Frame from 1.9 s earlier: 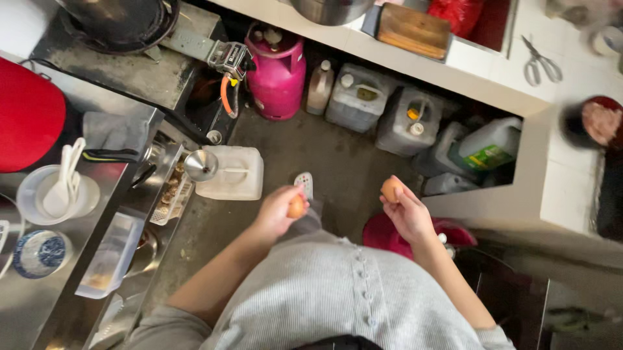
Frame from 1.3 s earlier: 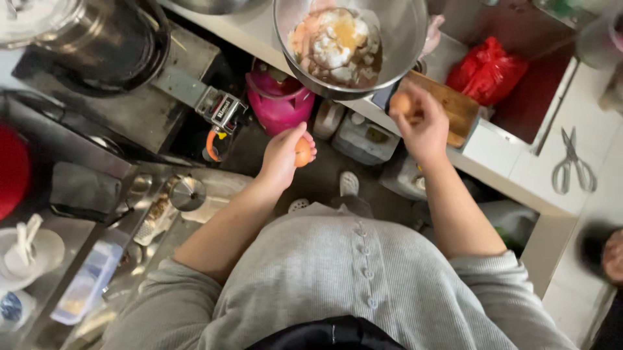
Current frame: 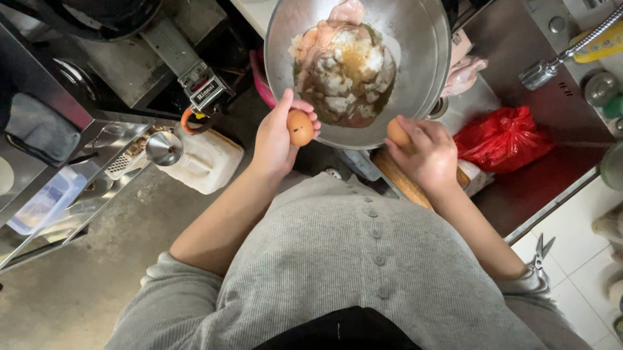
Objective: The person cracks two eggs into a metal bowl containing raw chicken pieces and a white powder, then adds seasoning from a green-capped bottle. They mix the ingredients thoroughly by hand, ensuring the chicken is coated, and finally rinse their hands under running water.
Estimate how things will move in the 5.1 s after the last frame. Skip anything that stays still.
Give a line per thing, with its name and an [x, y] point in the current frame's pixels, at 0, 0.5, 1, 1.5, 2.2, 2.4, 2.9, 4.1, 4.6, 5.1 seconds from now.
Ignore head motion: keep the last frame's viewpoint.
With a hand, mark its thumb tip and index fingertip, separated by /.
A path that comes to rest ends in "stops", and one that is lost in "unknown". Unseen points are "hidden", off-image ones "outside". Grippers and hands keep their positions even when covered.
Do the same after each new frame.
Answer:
brown egg: [397, 131] [388, 112] [386, 88] [399, 75] [417, 63] [421, 88] [526, 152] hidden hidden hidden
brown egg: [300, 127] [350, 111] [365, 89] [380, 81] [395, 99] [400, 105] [410, 118] [446, 133] [436, 147] [411, 116]
left hand: [286, 94]/[306, 110] [373, 129]/[372, 89] [384, 105]/[382, 76] [396, 94]/[392, 59] [395, 76]/[409, 49] [412, 96]/[405, 79] [440, 85]/[440, 92] [440, 119]/[427, 109] [360, 99]/[355, 87] [375, 112]/[380, 83]
right hand: [390, 140]/[401, 118] [404, 104]/[393, 95] [384, 109]/[396, 73] [389, 99]/[413, 60] [425, 104]/[448, 78] [410, 112]/[435, 80] [508, 168]/[516, 153] [437, 144]/[450, 112] [427, 157]/[439, 136] [417, 117]/[416, 104]

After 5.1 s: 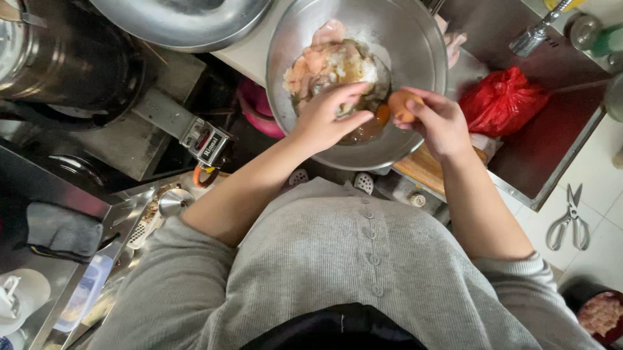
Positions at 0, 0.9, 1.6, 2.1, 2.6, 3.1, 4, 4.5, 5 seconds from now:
brown egg: [403, 105] [365, 67] [350, 36] [434, 80] outside hidden hidden hidden hidden
left hand: [365, 116]/[360, 86] [365, 81]/[360, 55] [351, 49]/[354, 23] [429, 97]/[434, 62] [504, 131]/[515, 86] [436, 126]/[431, 103] [408, 141]/[402, 128] [431, 86]/[433, 103] [464, 76]/[461, 81]
right hand: [410, 105]/[404, 91] [371, 83]/[374, 56] [392, 67]/[398, 38] [437, 96]/[450, 69] outside unknown

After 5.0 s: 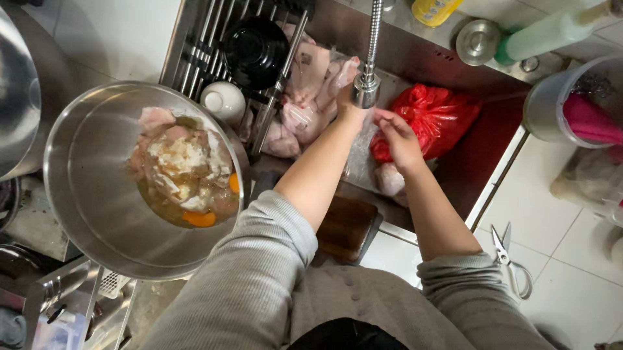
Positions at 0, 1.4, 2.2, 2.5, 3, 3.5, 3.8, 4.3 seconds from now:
dark grey cloth: hidden hidden hidden hidden hidden outside [131, 34] hidden
left hand: [371, 85]/[372, 89] [353, 86]/[355, 93] [357, 101]/[366, 115] [417, 101]/[422, 122] [442, 26]/[399, 22] outside [149, 49]/[60, 34] outside/[304, 343]
right hand: [379, 125]/[373, 116] [377, 121]/[378, 103] outside [422, 102]/[399, 104] [463, 116]/[489, 82] [375, 48]/outside [172, 151]/[125, 82] [250, 196]/[240, 171]

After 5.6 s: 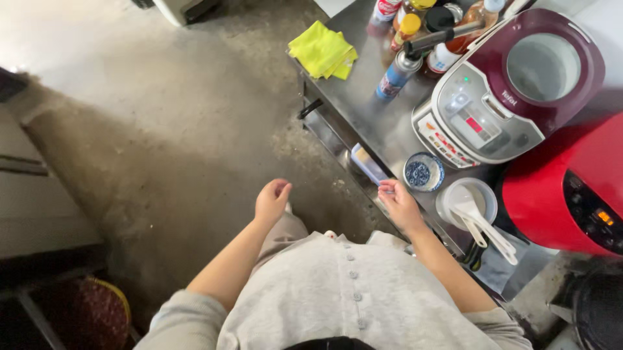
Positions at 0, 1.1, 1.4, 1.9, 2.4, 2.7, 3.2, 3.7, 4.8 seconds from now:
green-capped seasoning bottle: hidden [364, 46] outside [337, 209] [276, 346] outside outside outside outside
left hand: [290, 184]/[286, 183] [360, 58]/[372, 33] outside [335, 222]/[356, 202] outside/[298, 346] outside outside outside outside
right hand: [381, 193]/[382, 183] [347, 188]/[352, 184] [339, 184]/[344, 181] [312, 204]/[347, 206] [259, 325]/[285, 333] outside outside outside outside

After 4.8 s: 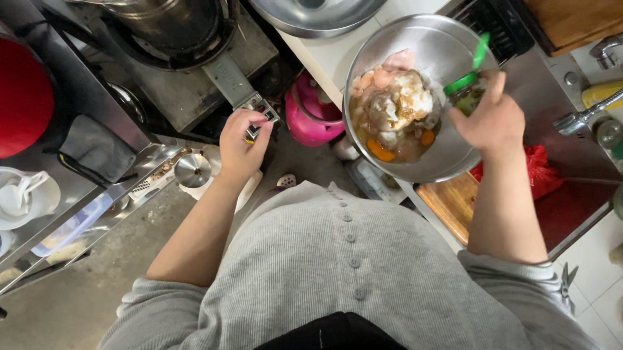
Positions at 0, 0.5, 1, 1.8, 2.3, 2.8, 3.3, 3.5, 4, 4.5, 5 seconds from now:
green-capped seasoning bottle: [466, 94] [465, 107] [455, 154] [453, 161] [446, 96] [496, 149] [441, 80] [442, 73] [425, 50] [252, 144] outside
left hand: [269, 123]/[263, 119] [273, 120]/[267, 117] [281, 120]/[276, 116] [284, 113]/[280, 109] [281, 114]/[278, 111] [289, 112]/[285, 108] [277, 126]/[273, 123] [263, 154]/[261, 154] [230, 235]/[228, 235] [182, 323]/[182, 323] outside
right hand: [449, 109]/[485, 75] [446, 117]/[475, 92] [447, 161]/[475, 144] [437, 167]/[463, 156] [432, 106]/[455, 85] [479, 153]/[507, 144] [428, 92]/[449, 68] [429, 91]/[447, 65] [421, 60]/[444, 41] [241, 153]/[246, 131] outside

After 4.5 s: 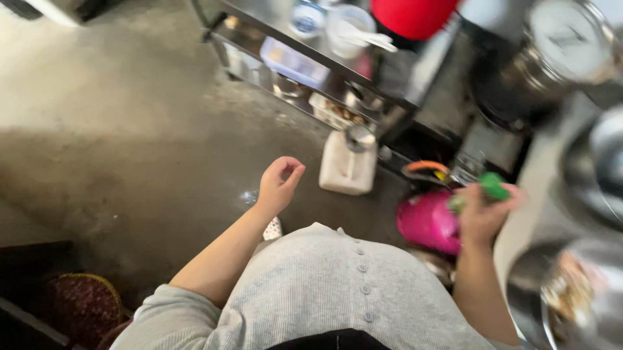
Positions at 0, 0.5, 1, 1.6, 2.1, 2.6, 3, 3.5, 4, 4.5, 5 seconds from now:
green-capped seasoning bottle: [484, 192] [271, 133] [210, 60] outside outside hidden hidden hidden hidden hidden hidden
raw chicken pieces with white powder: [572, 295] [572, 295] [572, 295] [572, 295] [572, 295] [572, 295] [572, 295] [572, 295] [572, 295] [381, 312] [384, 315]
left hand: [303, 168]/[299, 168] [274, 134]/[267, 121] [217, 67]/[199, 47] outside [244, 1]/outside outside [224, 153]/[227, 151] [287, 230]/[289, 227] [339, 289]/[354, 286] [352, 298]/[360, 298] [355, 308]/[364, 305]
right hand: [472, 184]/[500, 184] [275, 150]/[267, 97] [270, 81]/[268, 43] [261, 96]/[270, 86] [232, 128]/[242, 124] [183, 211]/[194, 215] [166, 254]/[176, 262] [216, 272]/[228, 285] [288, 333]/[299, 343] [352, 338]/outside [409, 327]/[405, 339]

